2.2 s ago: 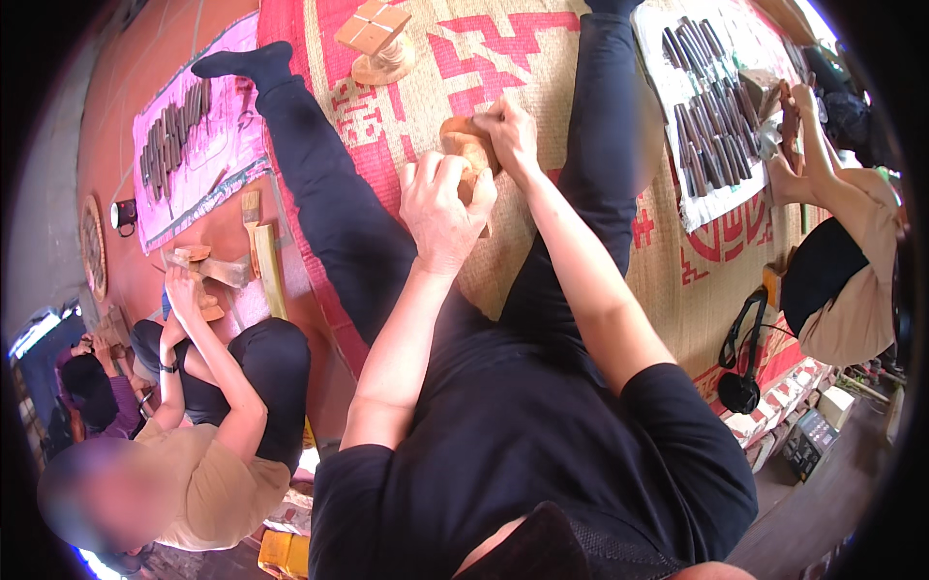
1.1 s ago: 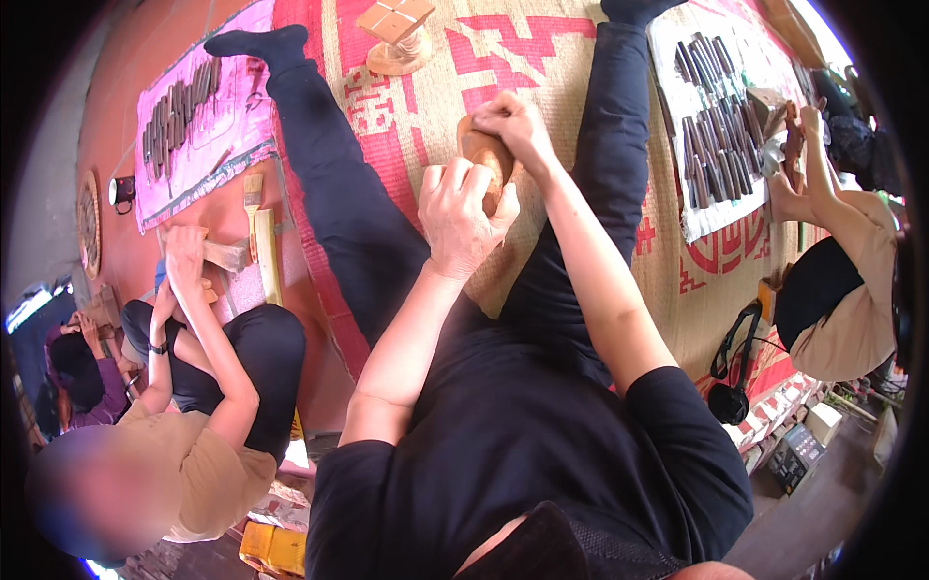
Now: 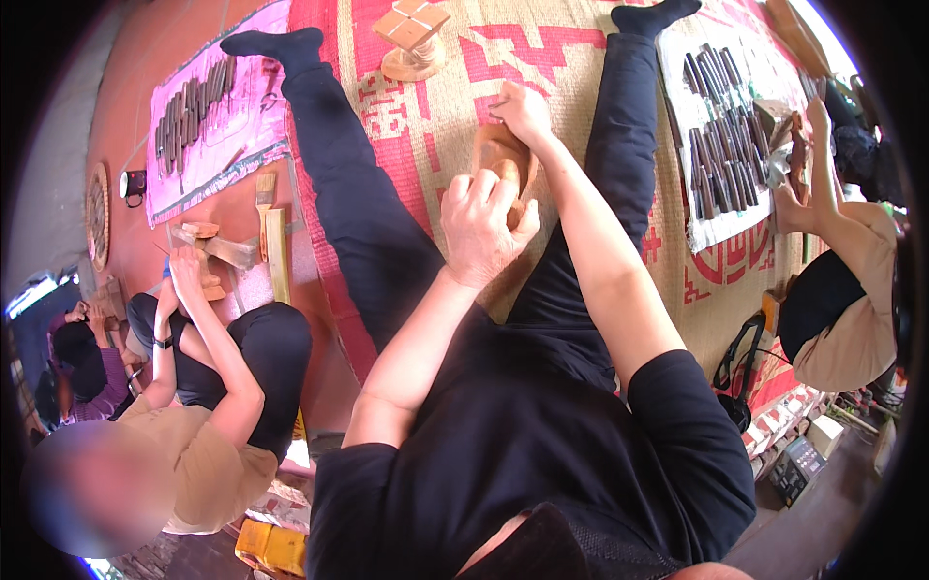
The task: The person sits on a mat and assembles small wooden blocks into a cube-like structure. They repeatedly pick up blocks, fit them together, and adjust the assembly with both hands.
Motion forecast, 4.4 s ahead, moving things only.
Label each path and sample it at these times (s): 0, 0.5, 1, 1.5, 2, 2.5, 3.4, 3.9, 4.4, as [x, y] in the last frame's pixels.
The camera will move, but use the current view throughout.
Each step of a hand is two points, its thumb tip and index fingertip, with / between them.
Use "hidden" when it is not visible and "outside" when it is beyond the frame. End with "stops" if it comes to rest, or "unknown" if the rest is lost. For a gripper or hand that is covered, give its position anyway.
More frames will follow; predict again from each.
carved wooden pedestal with round base: [504, 171] [496, 173] [496, 174] [492, 174] [485, 173] [491, 171] [491, 171] [482, 170] [471, 171]
small dark piece of sandpaper: [498, 110] [499, 111] [486, 128] [495, 127] [496, 120] [504, 112] [507, 114] [504, 120] [492, 126]
left hand: [530, 201]/[511, 192] [528, 202]/[508, 193] [515, 198]/[499, 195] [510, 196]/[495, 194] [493, 187]/[480, 186] [494, 188]/[481, 188] [495, 189]/[479, 190] [484, 188]/[471, 189] [472, 182]/[460, 181]
right hand: [488, 108]/[502, 104] [487, 115]/[499, 113] [485, 125]/[491, 121] [486, 121]/[496, 122] [490, 123]/[499, 123] [494, 112]/[506, 117] [501, 106]/[505, 110] [497, 116]/[503, 118] [487, 124]/[494, 125]

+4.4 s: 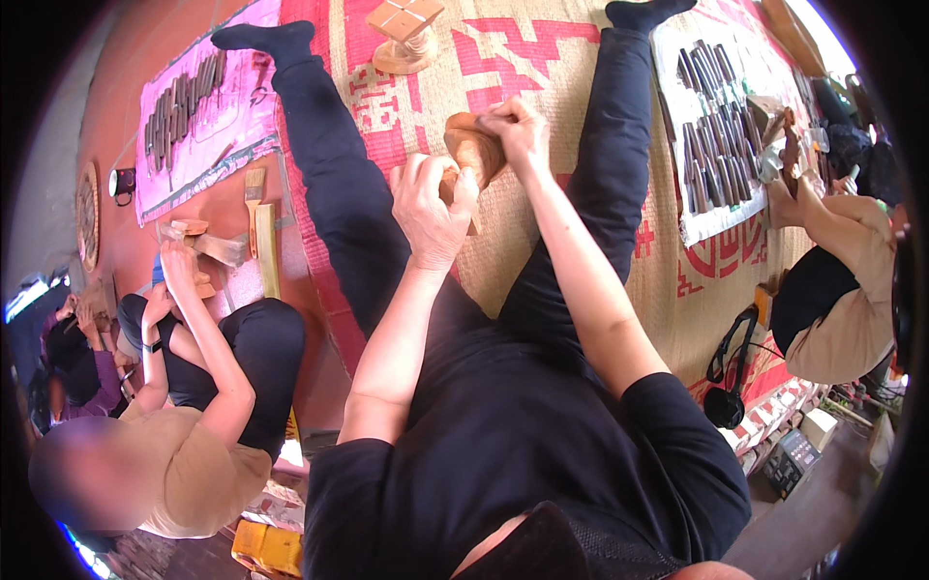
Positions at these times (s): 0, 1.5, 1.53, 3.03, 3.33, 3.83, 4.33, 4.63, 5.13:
small dark piece of sandpaper: [486, 119] [487, 102] [490, 105] [468, 119] [507, 110] [523, 135] [516, 138] [503, 129] [491, 138]
left hand: [466, 173]/[454, 172] [457, 162]/[447, 162] [458, 163]/[449, 163] [461, 163]/[449, 164] [455, 163]/[442, 162] [453, 142]/[434, 152] [419, 119]/[417, 148] [446, 139]/[431, 163] [444, 152]/[442, 156]
right hand: [482, 116]/[489, 117] [478, 101]/[485, 102] [482, 97]/[488, 99] [462, 116]/[474, 114] [503, 104]/[512, 109] [515, 130]/[521, 131] [512, 135]/[518, 136] [497, 127]/[504, 131] [481, 137]/[485, 136]

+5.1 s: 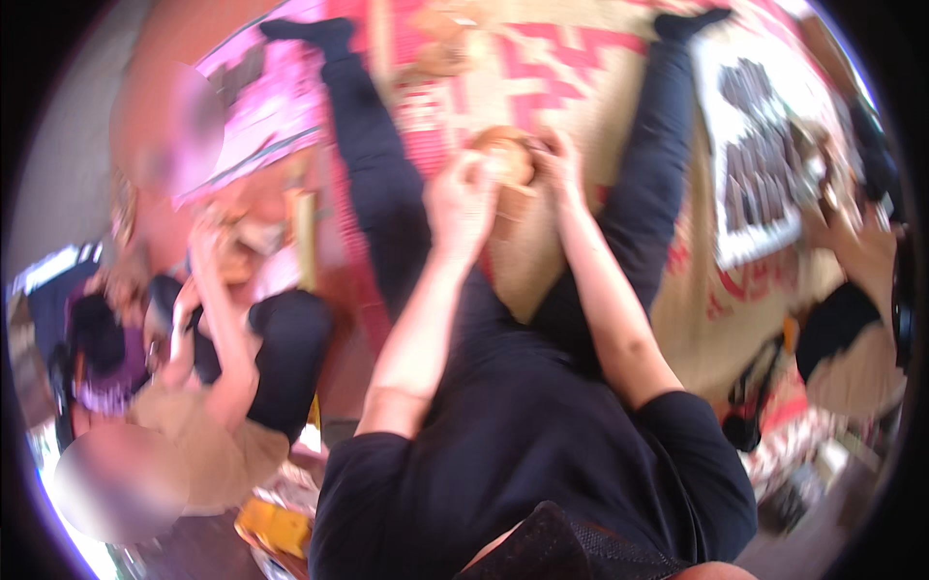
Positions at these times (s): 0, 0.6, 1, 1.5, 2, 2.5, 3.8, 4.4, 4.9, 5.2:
small dark piece of sandpaper: [536, 145] [557, 122] [550, 122] [547, 117] [557, 118] [551, 131] [546, 127] [537, 123] [542, 120] [537, 126]
left hand: [489, 156]/[487, 159] [526, 155]/[503, 166] [533, 155]/[508, 165] [530, 154]/[506, 161] [530, 158]/[504, 167] [510, 168]/[490, 179] [527, 160]/[503, 168] stops
right hand: [525, 143]/[530, 142] [551, 116]/[556, 122] [547, 113]/[553, 114] [544, 110]/[552, 112] [552, 116]/[558, 117] [544, 122]/[553, 125] [541, 130]/[549, 136] [539, 113]/[545, 120] [538, 115]/[549, 120] [538, 128]/[546, 132]

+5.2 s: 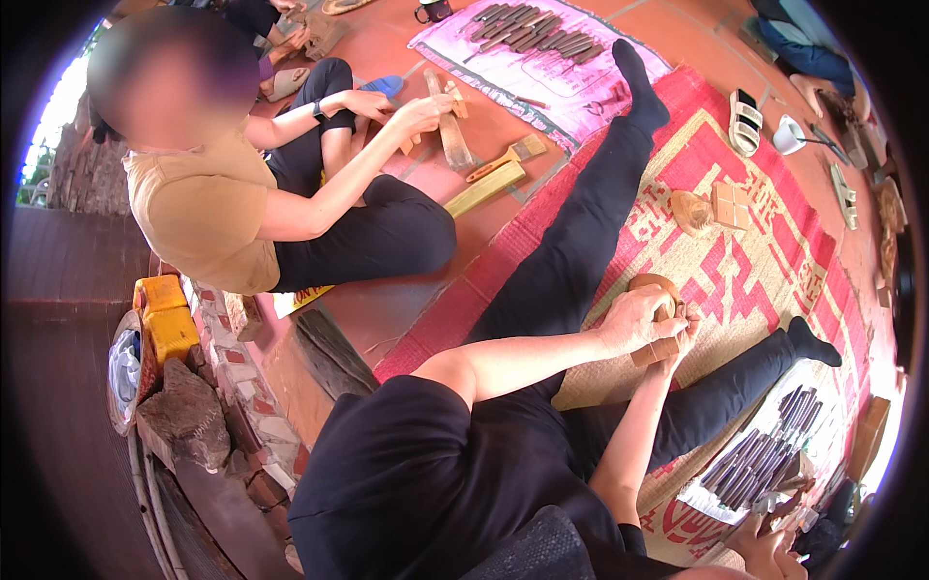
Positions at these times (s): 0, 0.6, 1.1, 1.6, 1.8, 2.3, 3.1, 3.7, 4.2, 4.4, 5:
carved wooden pedestal with round base: [655, 318] [657, 321] [656, 322] [656, 318] [659, 323] [663, 339] [665, 331] [663, 327] [658, 322] [659, 319] [664, 327]
small dark piece of sandpaper: [684, 307] [688, 312] [685, 313] [680, 341] [684, 340] [688, 328] [682, 317] [690, 326] [690, 331] [677, 317] [689, 319]
left hand: [681, 325]/[661, 315] [683, 330]/[661, 316] [680, 334]/[659, 319] [651, 279]/[640, 294] [649, 278]/[642, 297] [657, 322]/[636, 332] [661, 295]/[648, 312] [654, 290]/[644, 307] [647, 281]/[636, 299] [648, 281]/[641, 299] [654, 288]/[641, 306]
right hand: [683, 309]/[684, 316] [683, 309]/[688, 314] [682, 310]/[686, 315] [682, 340]/[685, 345] [683, 337]/[687, 342] [689, 322]/[688, 328] [681, 312]/[681, 315] [691, 320]/[692, 326] [692, 325]/[692, 330] [677, 314]/[677, 319] [691, 315]/[691, 320]

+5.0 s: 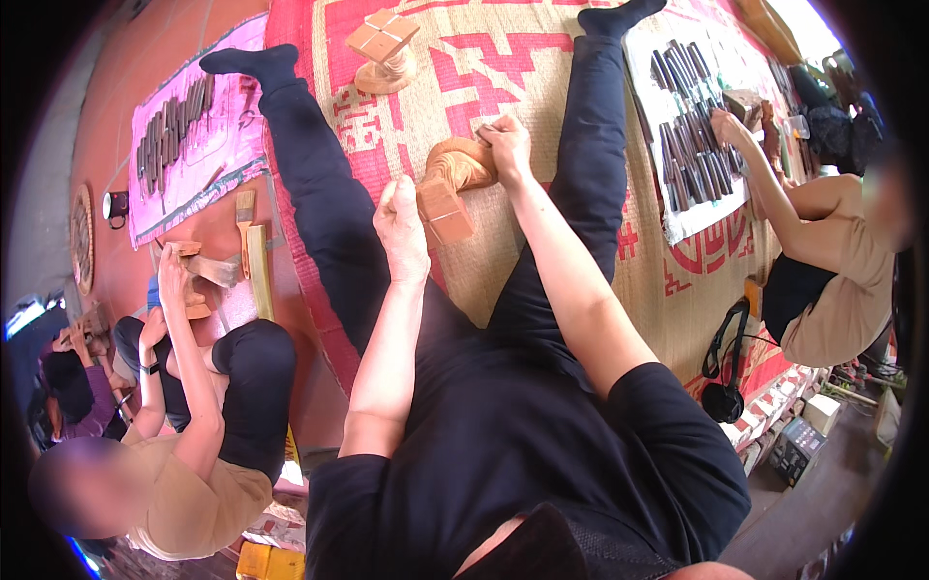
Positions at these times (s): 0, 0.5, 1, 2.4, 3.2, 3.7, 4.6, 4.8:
carved wooden pedestal with round base: [449, 184] [443, 184] [438, 186] [436, 181] [453, 186] [464, 198] [475, 207] [474, 208]
small dark piece of sandpaper: [483, 133] [494, 136] [496, 139] [496, 137] [480, 130] [486, 131] [490, 133] [478, 153]
left hand: [397, 179]/[413, 199] [385, 178]/[405, 191] [379, 180]/[398, 191] [369, 180]/[393, 185] [416, 180]/[427, 204] [450, 201]/[445, 222] [485, 212]/[468, 222] [493, 214]/[474, 219]
right hand: [481, 129]/[487, 132] [490, 129]/[496, 131] [490, 132]/[495, 138] [490, 132]/[497, 135] [473, 127]/[478, 129] [480, 127]/[483, 131] [485, 129]/[486, 131] [476, 152]/[478, 153]

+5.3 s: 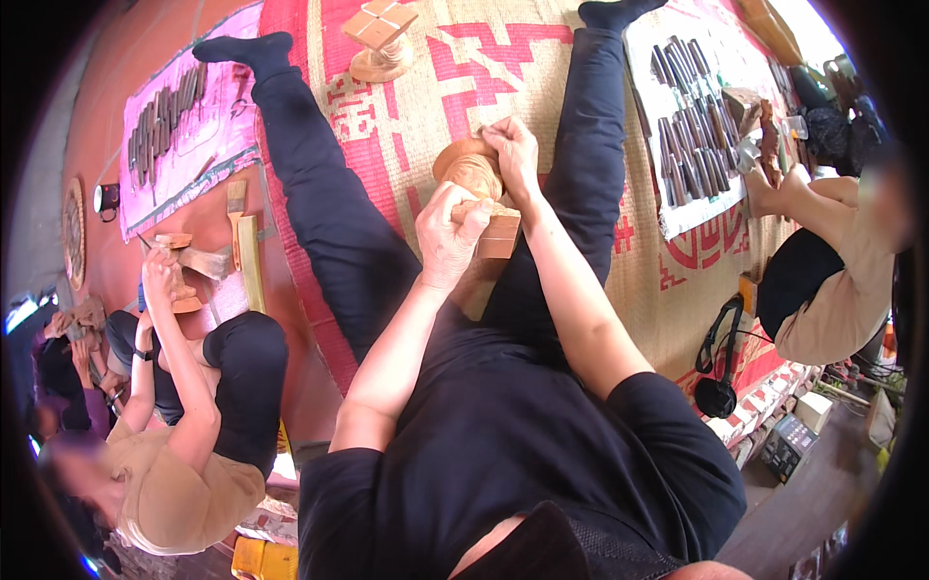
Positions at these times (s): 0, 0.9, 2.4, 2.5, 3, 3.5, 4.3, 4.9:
small dark piece of sandpaper: [489, 133] [493, 126] [476, 134] [480, 121] [474, 118] [490, 119] [478, 119] [504, 121]
left hand: [494, 200]/[474, 206] [497, 207]/[478, 207] [514, 193]/[490, 197] [513, 189]/[491, 194] [513, 192]/[490, 192] [516, 201]/[494, 195] [514, 189]/[491, 188] [508, 197]/[486, 191]
right hand: [487, 132]/[489, 133] [492, 127]/[495, 128] [476, 132]/[482, 136] [479, 122]/[485, 126] [474, 121]/[479, 121] [484, 118]/[491, 122] [477, 117]/[484, 125] [502, 118]/[501, 121]

